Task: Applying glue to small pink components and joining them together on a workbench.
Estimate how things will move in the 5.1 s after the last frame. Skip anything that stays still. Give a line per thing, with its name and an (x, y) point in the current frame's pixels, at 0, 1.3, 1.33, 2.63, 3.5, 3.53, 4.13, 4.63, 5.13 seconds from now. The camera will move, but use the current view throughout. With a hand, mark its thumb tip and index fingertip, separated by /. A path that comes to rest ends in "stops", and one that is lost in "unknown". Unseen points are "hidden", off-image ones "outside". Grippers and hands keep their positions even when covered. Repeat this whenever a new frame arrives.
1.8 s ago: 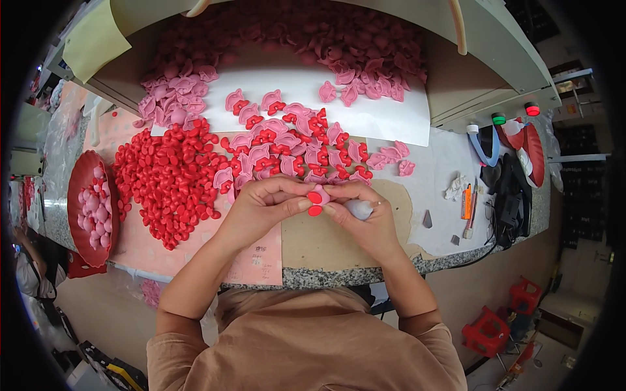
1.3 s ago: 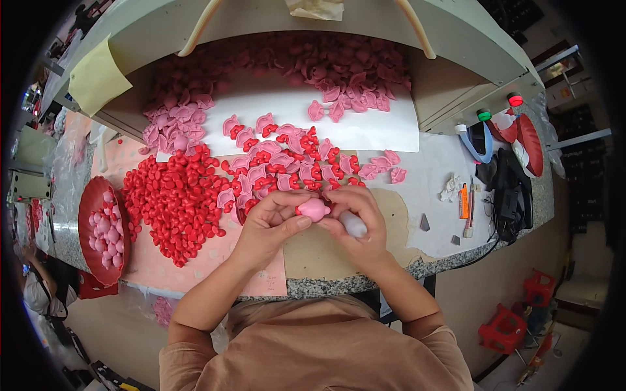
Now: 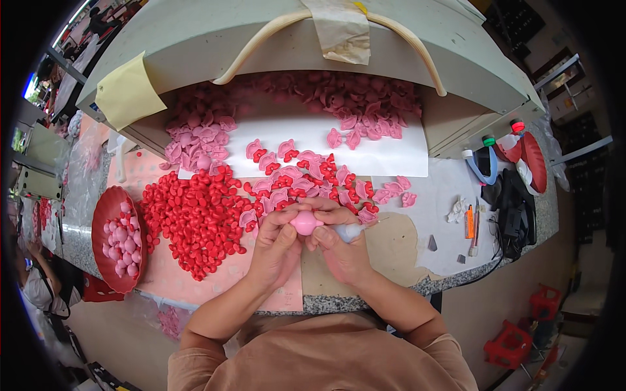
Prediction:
translucent glue bottle: (347, 232) (345, 227) (345, 228) (348, 227) (358, 219) (359, 218) (346, 222) (344, 224) (350, 214)
round pink toy with red feet: (305, 223) (308, 218) (308, 218) (307, 222) (320, 213) (320, 213) (301, 204) (307, 210) (310, 209)
left hand: (288, 229)/(294, 216) (290, 224)/(298, 207) (290, 224)/(297, 207) (310, 237)/(305, 207) (321, 231)/(317, 204) (322, 230)/(317, 203) (297, 219)/(294, 189) (305, 225)/(300, 199) (298, 215)/(299, 201)
right hand: (321, 233)/(322, 216) (320, 230)/(323, 215) (319, 230)/(323, 215) (318, 227)/(316, 213) (333, 217)/(332, 204) (334, 216)/(333, 204) (316, 220)/(316, 196) (316, 222)/(315, 198) (320, 217)/(314, 186)

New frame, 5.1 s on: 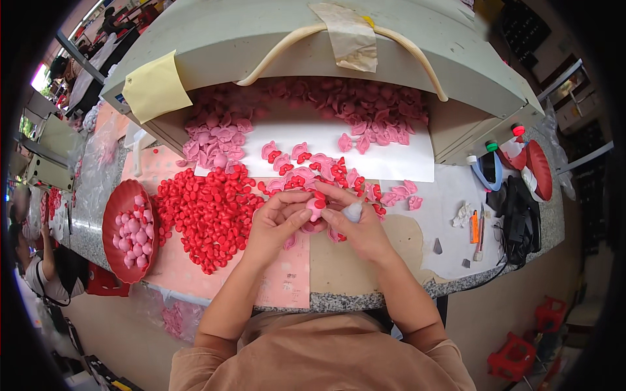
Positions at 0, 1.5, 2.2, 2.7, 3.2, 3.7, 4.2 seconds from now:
translucent glue bottle: (353, 211) (350, 220) (392, 216) (398, 209) (404, 205) (360, 224) (364, 208)
pink half shell with red feet: (270, 152) (270, 152) (270, 152) (270, 152) (267, 148) (321, 201) (305, 190)
left hand: (303, 212)/(305, 198) (309, 216)/(309, 192) (176, 201)/(167, 189) (187, 188)/(177, 170) (271, 159)/(273, 138) (319, 208)/(318, 177) (282, 192)/(299, 169)
right hand: (325, 213)/(320, 185) (321, 222)/(326, 180) (364, 204)/(365, 176) (410, 198)/(389, 165) (406, 195)/(392, 169) (338, 215)/(334, 198) (344, 211)/(355, 201)

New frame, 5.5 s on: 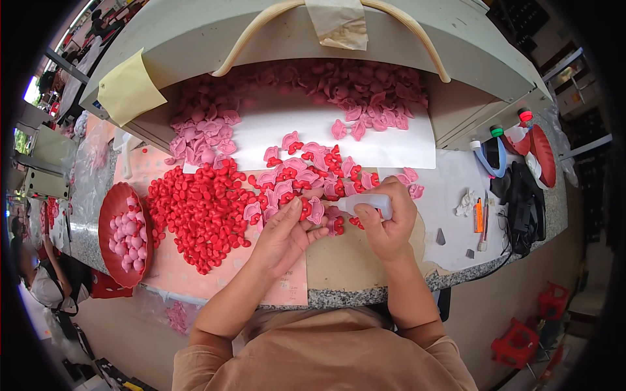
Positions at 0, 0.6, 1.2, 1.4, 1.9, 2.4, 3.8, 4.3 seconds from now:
right hand: (354, 206)/(370, 198) (349, 209)/(367, 199) (347, 212)/(365, 201) (346, 212)/(366, 200) (348, 213)/(367, 201) (348, 213)/(369, 200) (345, 216)/(367, 204) (345, 217)/(367, 206)

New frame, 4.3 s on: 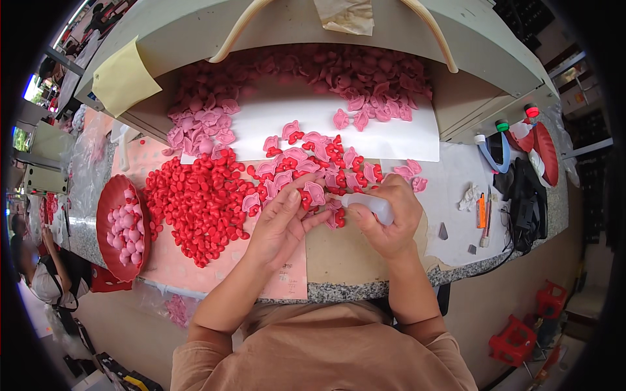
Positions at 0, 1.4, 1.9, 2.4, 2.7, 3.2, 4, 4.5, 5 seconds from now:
left hand: (293, 192)/(312, 175) (292, 189)/(304, 168) (298, 193)/(305, 169) (309, 200)/(308, 169) stops

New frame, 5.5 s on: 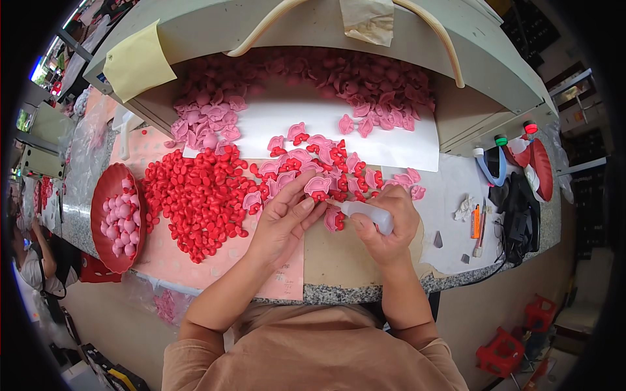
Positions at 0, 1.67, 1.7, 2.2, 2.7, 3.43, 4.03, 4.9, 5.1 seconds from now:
translucent glue bottle: (369, 215) (420, 223) (418, 223) (409, 238) (372, 238) (383, 234) (377, 238) (367, 240) (366, 236)
pink half shell with red feet: (317, 188) (315, 203) (316, 203) (335, 217) (333, 220) (344, 227) (345, 227) (336, 229) (331, 222)
plain pink half shell: (418, 192) (404, 211) (404, 211) (383, 221) (339, 220) (349, 224) (349, 228) (339, 229) (333, 222)
left hand: (310, 201)/(311, 170) (290, 195)/(318, 185) (291, 195)/(319, 188) (313, 207)/(337, 199) (318, 212)/(340, 202) (333, 223)/(344, 215) (336, 229)/(340, 218) (324, 231)/(326, 221) (312, 223)/(315, 215)
right hand: (350, 217)/(371, 205) (406, 220)/(413, 204) (405, 220)/(411, 205) (380, 234)/(389, 213) (337, 237)/(347, 210) (352, 237)/(356, 207) (347, 241)/(351, 218) (332, 243)/(343, 212) (330, 239)/(338, 211)

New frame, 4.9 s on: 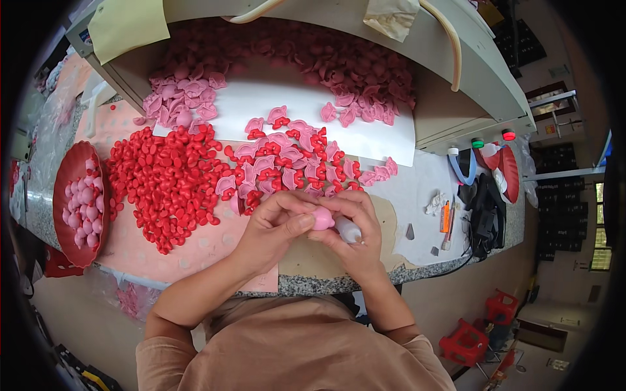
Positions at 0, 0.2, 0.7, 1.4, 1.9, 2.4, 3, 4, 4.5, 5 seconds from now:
translucent glue bottle: (347, 230) (347, 226) (344, 225) (352, 215) (340, 222) (342, 227) (347, 214) (344, 218) (351, 215) (349, 217)
pink half shell with red feet: (317, 218) (312, 211) (306, 211) (304, 204) (308, 219) (310, 232) (314, 210) (315, 215) (315, 206) (314, 209)
plain pink half shell: (323, 218) (316, 210) (310, 211) (305, 196) (313, 212) (317, 225) (318, 204) stops
left hand: (305, 220)/(308, 210) (293, 212)/(297, 203) (287, 210)/(293, 200) (289, 195)/(303, 191) (293, 201)/(309, 204) (305, 216)/(321, 216) (300, 206)/(308, 199) (306, 217)/(309, 208) (304, 211)/(310, 190) (303, 214)/(309, 200)
right hand: (311, 233)/(324, 201) (309, 228)/(319, 200) (320, 226)/(327, 206) (322, 217)/(323, 177) (311, 234)/(311, 202) (312, 245)/(311, 215) (324, 216)/(314, 192) (321, 220)/(312, 198) (323, 216)/(324, 194) (322, 218)/(321, 199)

